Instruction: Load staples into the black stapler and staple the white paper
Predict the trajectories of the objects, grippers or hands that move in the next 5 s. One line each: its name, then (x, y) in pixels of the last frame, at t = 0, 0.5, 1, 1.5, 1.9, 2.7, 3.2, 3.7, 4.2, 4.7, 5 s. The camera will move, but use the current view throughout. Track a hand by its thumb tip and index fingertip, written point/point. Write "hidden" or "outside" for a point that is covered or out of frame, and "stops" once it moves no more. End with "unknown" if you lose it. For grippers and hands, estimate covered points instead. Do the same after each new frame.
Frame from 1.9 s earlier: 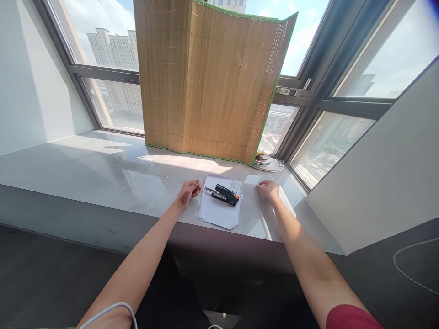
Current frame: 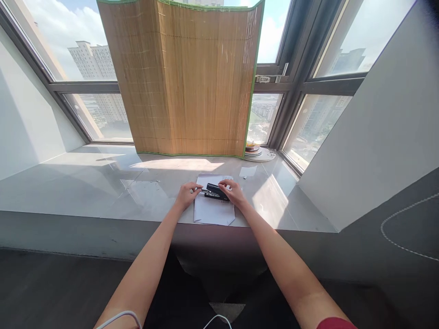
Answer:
right hand: (223, 185)/(221, 187) (246, 175)/(244, 171) (214, 195)/(213, 189) (215, 194)/(213, 188) (216, 194)/(213, 188) (216, 194)/(214, 188) (216, 194)/(214, 188) (216, 194)/(214, 188) (216, 194)/(214, 189) (218, 192)/(217, 187) (219, 193)/(218, 187)

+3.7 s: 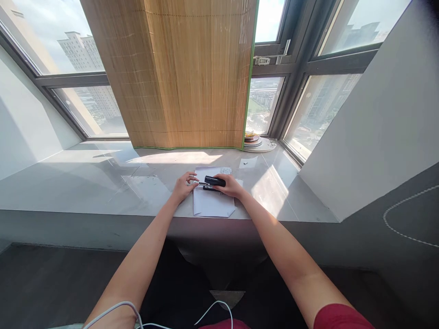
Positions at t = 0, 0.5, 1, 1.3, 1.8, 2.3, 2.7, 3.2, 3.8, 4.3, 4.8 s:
black stapler: (214, 183) (214, 183) (217, 182) (218, 182) (214, 188) (226, 181) (251, 193) (246, 189) (241, 187) stops
left hand: (200, 183)/(198, 176) (199, 183)/(198, 179) (200, 183)/(201, 183) (202, 185)/(203, 184) (204, 191)/(202, 179) (206, 191)/(207, 187) (211, 194)/(214, 191) (231, 208)/(235, 194) (244, 211)/(246, 195) stops
right hand: (213, 187)/(211, 181) (213, 187)/(211, 181) (216, 185)/(215, 179) (216, 185)/(215, 179) (214, 192)/(212, 185) (226, 185)/(226, 177) (249, 193)/(247, 185) (246, 189)/(241, 181) (244, 189)/(234, 179) (246, 190)/(234, 181) (246, 192)/(232, 184)

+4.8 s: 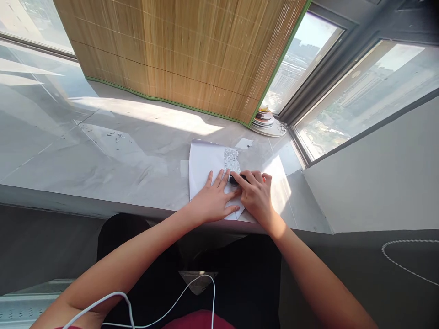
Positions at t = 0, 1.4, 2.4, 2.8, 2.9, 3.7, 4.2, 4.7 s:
black stapler: (238, 180) (213, 166) (241, 169) (186, 158) (174, 157) (210, 168) (213, 172) (213, 171)
white paper: (215, 178) (217, 185) (242, 180) (181, 171) (168, 168) (209, 182) (215, 189) (215, 189)
left hand: (240, 209)/(244, 190) (105, 156)/(102, 144) (106, 156)/(104, 146) (106, 156)/(103, 146) (106, 156)/(103, 146) (100, 156)/(98, 147) (190, 181)/(194, 166) (196, 176)/(194, 164)
right hand: (246, 185)/(231, 172) (216, 173)/(219, 172) (238, 152)/(242, 144) (182, 139)/(189, 130) (170, 137)/(179, 128) (206, 148)/(216, 138) (215, 143)/(215, 137) (219, 176)/(217, 166)

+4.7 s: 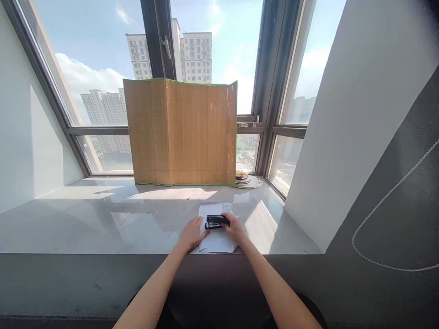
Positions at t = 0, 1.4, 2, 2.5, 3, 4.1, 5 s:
left hand: (206, 228)/(204, 220) (185, 213)/(191, 210) (186, 219)/(195, 214) (202, 220)/(205, 219) (214, 233)/(216, 230) (211, 227)/(209, 233) (190, 206)/(192, 206)
right hand: (222, 224)/(218, 217) (225, 220)/(223, 213) (219, 224)/(212, 221) (223, 221)/(224, 214) (213, 231)/(208, 229) (243, 209)/(244, 208) (241, 209)/(239, 208)

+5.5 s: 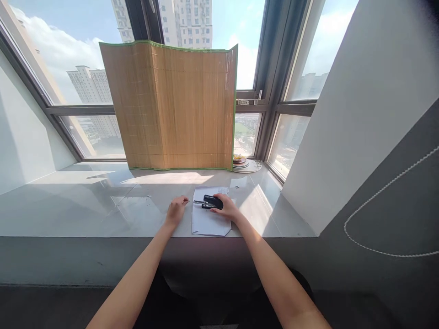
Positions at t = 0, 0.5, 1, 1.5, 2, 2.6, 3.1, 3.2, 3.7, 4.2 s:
black stapler: (212, 203) (213, 202) (213, 202) (217, 201) (212, 208) (213, 204) (213, 205) (213, 204) (243, 201) (246, 212)
long staple strip: (188, 201) (198, 201) (199, 202) hidden hidden hidden hidden hidden hidden hidden
left hand: (187, 202)/(190, 203) (192, 202)/(198, 203) (195, 202)/(200, 204) (197, 203)/(200, 199) (203, 208)/(202, 202) (196, 200)/(200, 201) (198, 201)/(201, 200) (198, 201)/(201, 200) (200, 205)/(201, 202) (226, 229)/(234, 219)
right hand: (213, 206)/(213, 198) (214, 206)/(212, 199) (214, 206)/(212, 199) (217, 202)/(216, 196) (212, 208)/(210, 203) (213, 207)/(213, 200) (213, 208)/(212, 200) (213, 208)/(212, 201) (242, 203)/(240, 193) (245, 213)/(240, 204)

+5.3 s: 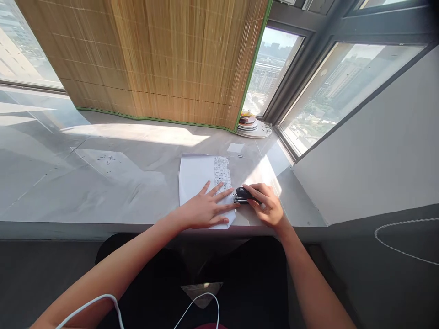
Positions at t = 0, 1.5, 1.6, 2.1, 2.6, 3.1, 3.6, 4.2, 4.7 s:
black stapler: (245, 196) (256, 186) (254, 178) (230, 180) (247, 187) (187, 171) (169, 175) (211, 179) (211, 180)
white paper: (206, 190) (206, 190) (206, 190) (228, 200) (241, 198) (180, 186) (160, 190) (203, 192) (202, 190)
left hand: (230, 222)/(242, 204) (231, 212)/(239, 197) (223, 202)/(230, 194) (136, 189)/(141, 181) (116, 188)/(122, 179) (112, 187)/(121, 180) (105, 187)/(120, 180) stops
right hand: (251, 198)/(243, 185) (262, 188)/(260, 176) (256, 181)/(257, 168) (234, 185)/(233, 172) (243, 160)/(242, 155) (174, 155)/(176, 146) (158, 155)/(165, 144) (205, 160)/(210, 150) (222, 155)/(216, 150)

